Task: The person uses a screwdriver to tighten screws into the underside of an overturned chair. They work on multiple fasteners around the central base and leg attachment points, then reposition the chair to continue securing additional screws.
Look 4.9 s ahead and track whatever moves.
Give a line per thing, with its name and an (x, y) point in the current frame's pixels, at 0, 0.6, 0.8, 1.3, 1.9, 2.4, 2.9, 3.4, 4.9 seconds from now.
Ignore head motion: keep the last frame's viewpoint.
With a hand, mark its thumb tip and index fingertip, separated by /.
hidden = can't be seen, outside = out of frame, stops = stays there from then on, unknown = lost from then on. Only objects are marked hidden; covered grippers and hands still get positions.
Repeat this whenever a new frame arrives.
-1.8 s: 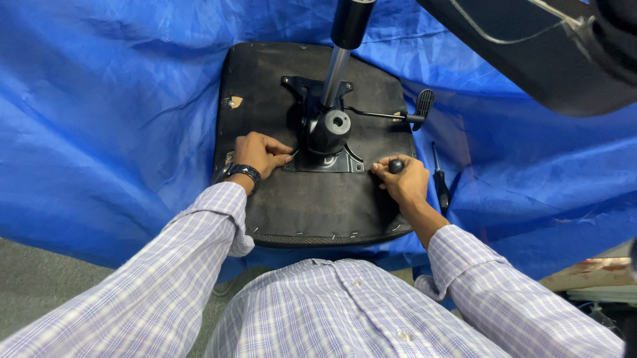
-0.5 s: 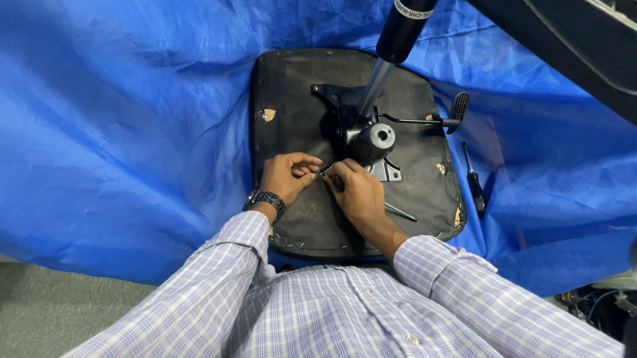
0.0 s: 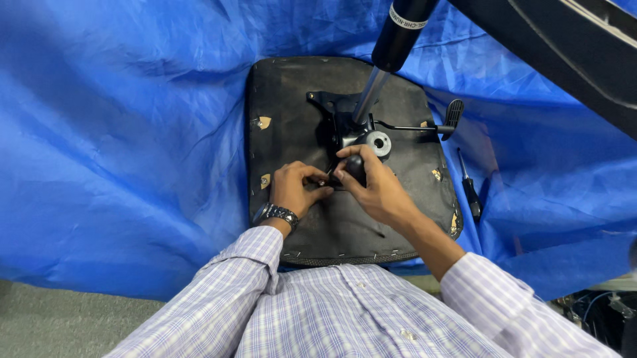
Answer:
screwdriver with rounded black handle: (353, 166) (351, 142) (355, 144) (351, 151) (341, 152) (336, 156) stops
left hand: (330, 192)/(324, 177) (332, 185)/(323, 174) (330, 185)/(324, 176) (329, 187)/(324, 180) (330, 188)/(324, 180) (328, 189)/(323, 180) (330, 177)/(324, 170) (331, 179)/(327, 169) (334, 173)/(330, 164)
right hand: (340, 176)/(344, 158) (350, 124)/(363, 113) (355, 129)/(367, 118) (347, 138)/(357, 125) (335, 143)/(341, 124) (334, 153)/(336, 128) (324, 140)/(332, 119) (325, 142)/(348, 120) (330, 144)/(334, 114)

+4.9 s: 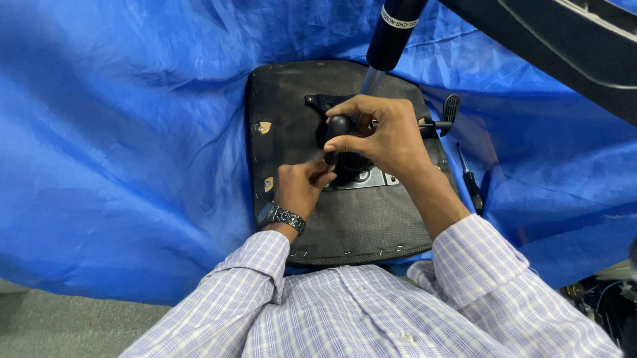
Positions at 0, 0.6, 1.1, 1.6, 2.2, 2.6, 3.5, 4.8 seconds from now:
right hand: (328, 143)/(331, 114) (327, 145)/(330, 116) (332, 143)/(316, 120) (316, 143)/(325, 113) (314, 140)/(338, 114) (320, 148)/(342, 125) (333, 134)/(329, 112) (327, 148)/(316, 126)

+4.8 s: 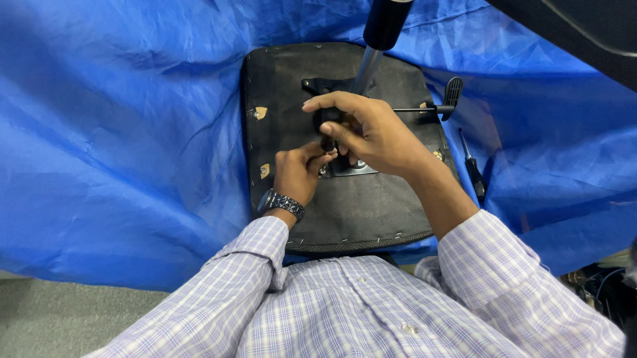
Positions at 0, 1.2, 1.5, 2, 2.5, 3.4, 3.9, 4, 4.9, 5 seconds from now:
right hand: (321, 131)/(309, 108) (322, 127)/(312, 98) (324, 124)/(331, 99) (329, 134)/(314, 107) (311, 138)/(308, 116) (316, 130)/(325, 108) (317, 125)/(309, 95) (319, 122)/(323, 97) (322, 116)/(347, 102) (317, 113)/(346, 101)

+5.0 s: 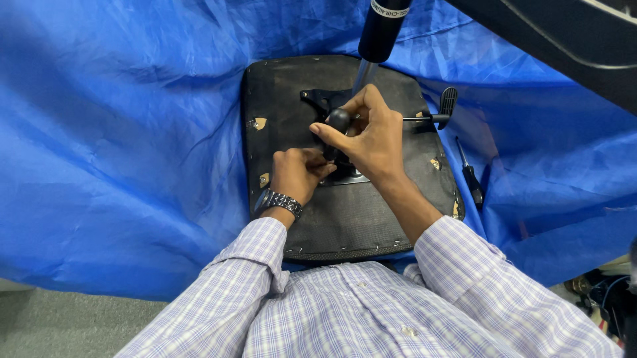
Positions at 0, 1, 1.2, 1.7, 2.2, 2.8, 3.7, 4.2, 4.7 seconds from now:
left hand: (331, 165)/(324, 161) (328, 165)/(334, 160) (328, 164)/(329, 156) (330, 165)/(337, 160) (332, 164)/(332, 161) stops
right hand: (315, 124)/(342, 112) (331, 144)/(322, 105) (327, 135)/(346, 114) (330, 144)/(318, 115) (321, 139)/(329, 119) (327, 128)/(316, 115) (335, 94)/(332, 135) (314, 88)/(336, 124) (321, 83)/(332, 120)

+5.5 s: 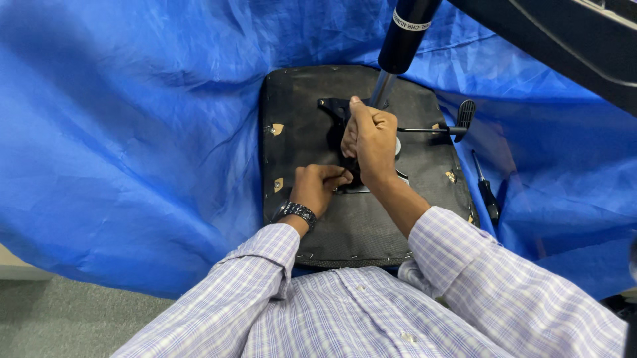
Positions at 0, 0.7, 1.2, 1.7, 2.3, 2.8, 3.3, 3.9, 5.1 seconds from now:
screwdriver with rounded black handle: (351, 162) (351, 162) (346, 161) (346, 148) (345, 132) (336, 166) (334, 132) (337, 157) (333, 163)
left hand: (345, 175)/(348, 171) (344, 178)/(342, 170) (340, 179)/(340, 170) (336, 187)/(333, 177) (334, 180)/(334, 175) (337, 183)/(336, 180) (336, 180)/(331, 178) (341, 180)/(337, 179) (339, 181)/(338, 178)
right hand: (357, 96)/(361, 135) (344, 108)/(365, 140) (331, 110)/(361, 133) (318, 117)/(328, 152) (326, 123)/(332, 128) (307, 114)/(328, 143) (315, 106)/(316, 142) (316, 97)/(335, 128) (299, 109)/(323, 139)

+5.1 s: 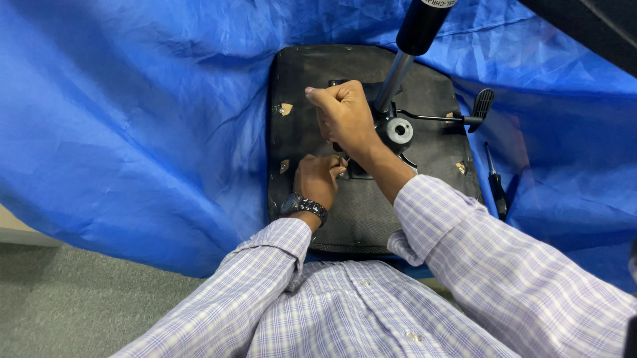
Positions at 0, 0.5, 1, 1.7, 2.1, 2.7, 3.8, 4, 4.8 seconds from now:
screwdriver with rounded black handle: (339, 147) (339, 148) (338, 148) hidden hidden (362, 142) (358, 152) stops
left hand: (345, 166)/(344, 163) (334, 171)/(333, 171) (345, 167)/(342, 167) (343, 173)/(337, 164) (340, 181)/(335, 166) (332, 181)/(323, 156) (334, 180)/(330, 167) stops
right hand: (308, 88)/(331, 120) (332, 89)/(331, 131) (312, 94)/(332, 127) (337, 100)/(345, 135) (343, 95)/(343, 132) (377, 85)/(382, 116) (375, 93)/(374, 125) (367, 92)/(369, 124) (361, 94)/(364, 126)

